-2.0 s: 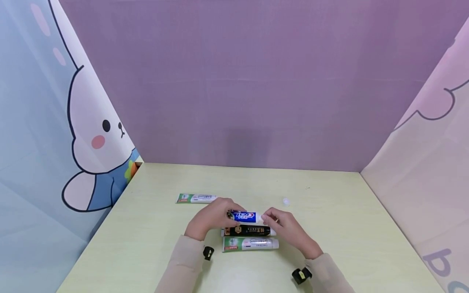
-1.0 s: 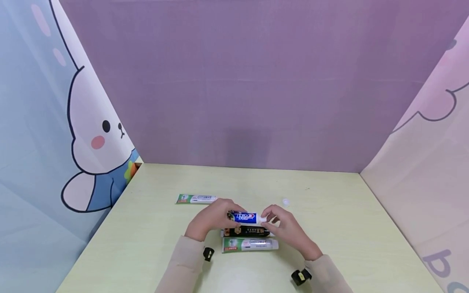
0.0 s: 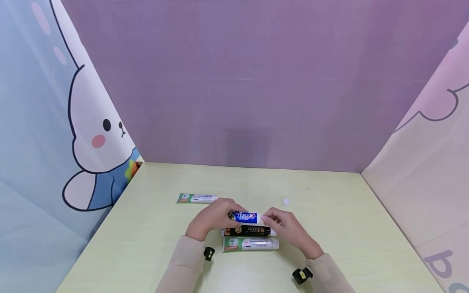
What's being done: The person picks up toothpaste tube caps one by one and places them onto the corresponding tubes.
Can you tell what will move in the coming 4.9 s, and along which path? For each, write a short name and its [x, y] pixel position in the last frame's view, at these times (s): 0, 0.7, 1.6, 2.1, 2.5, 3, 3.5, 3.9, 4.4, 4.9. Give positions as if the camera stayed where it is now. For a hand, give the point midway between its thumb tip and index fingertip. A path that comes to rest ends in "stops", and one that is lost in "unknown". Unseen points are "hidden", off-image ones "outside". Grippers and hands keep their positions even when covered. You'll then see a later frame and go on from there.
blue Crest toothpaste tube: [237, 216] [238, 217] [238, 217] [239, 217] [239, 217] [240, 218] [242, 215] [247, 213] [251, 210] [252, 210]
small white toothpaste cap: [264, 219] [264, 218] [264, 219] [264, 219] [265, 219] [266, 219] [268, 217] [273, 214] [279, 210] [280, 210]
left hand: [244, 221] [243, 221] [243, 221] [243, 221] [244, 221] [245, 221] [245, 218] [238, 216] [231, 214] [232, 213]
right hand: [261, 220] [260, 219] [263, 222] [263, 222] [259, 219] [255, 221] [257, 219] [263, 217] [268, 212] [269, 212]

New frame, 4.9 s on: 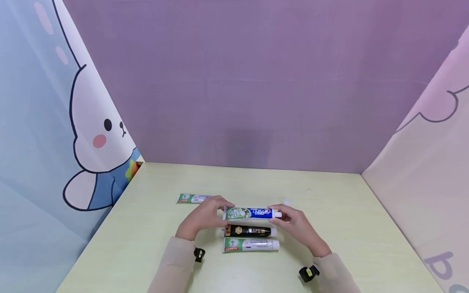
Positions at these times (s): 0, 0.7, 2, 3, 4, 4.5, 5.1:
left hand: [230, 215] [230, 213] [234, 214] [220, 204] [207, 201] stops

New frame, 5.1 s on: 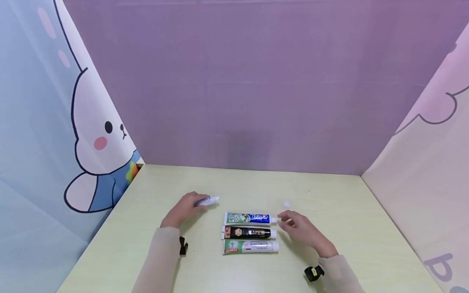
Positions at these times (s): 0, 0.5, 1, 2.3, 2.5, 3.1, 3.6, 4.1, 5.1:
green and white toothpaste tube: [199, 203] [203, 210] [208, 211] [215, 213] [216, 213] [217, 214] [219, 214] [220, 214] [240, 219]
white toothpaste cap: [287, 204] [287, 204] hidden [287, 204] [287, 206] [286, 211] [285, 213] [284, 214] [268, 218]
left hand: [206, 204] [213, 209] [218, 211] [224, 213] [226, 213] [227, 214] [229, 215] [230, 214] [246, 221]
right hand: [277, 221] [279, 220] [284, 211] [285, 207] [285, 207] [284, 213] [283, 216] [281, 215] [265, 221]

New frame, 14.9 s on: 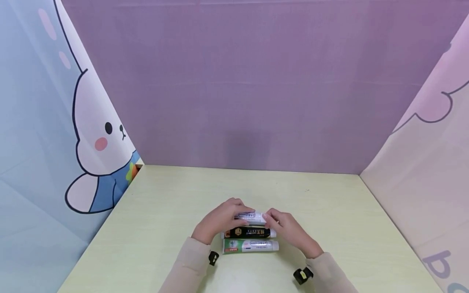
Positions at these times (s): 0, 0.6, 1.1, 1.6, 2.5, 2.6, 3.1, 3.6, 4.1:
green and white toothpaste tube: [241, 216] [240, 215] [242, 215] [248, 211] [248, 209] [247, 206] [247, 202] [247, 207] [246, 208]
white toothpaste cap: [264, 219] [264, 216] [267, 216] [274, 212] [273, 210] [272, 208] [270, 203] [270, 208] [268, 210]
left hand: [250, 219] [249, 217] [248, 217] [231, 213] [227, 210] [227, 208] [228, 203] [228, 207] [228, 207]
right hand: [263, 220] [258, 219] [262, 220] [270, 216] [269, 212] [268, 210] [267, 205] [266, 210] [265, 211]

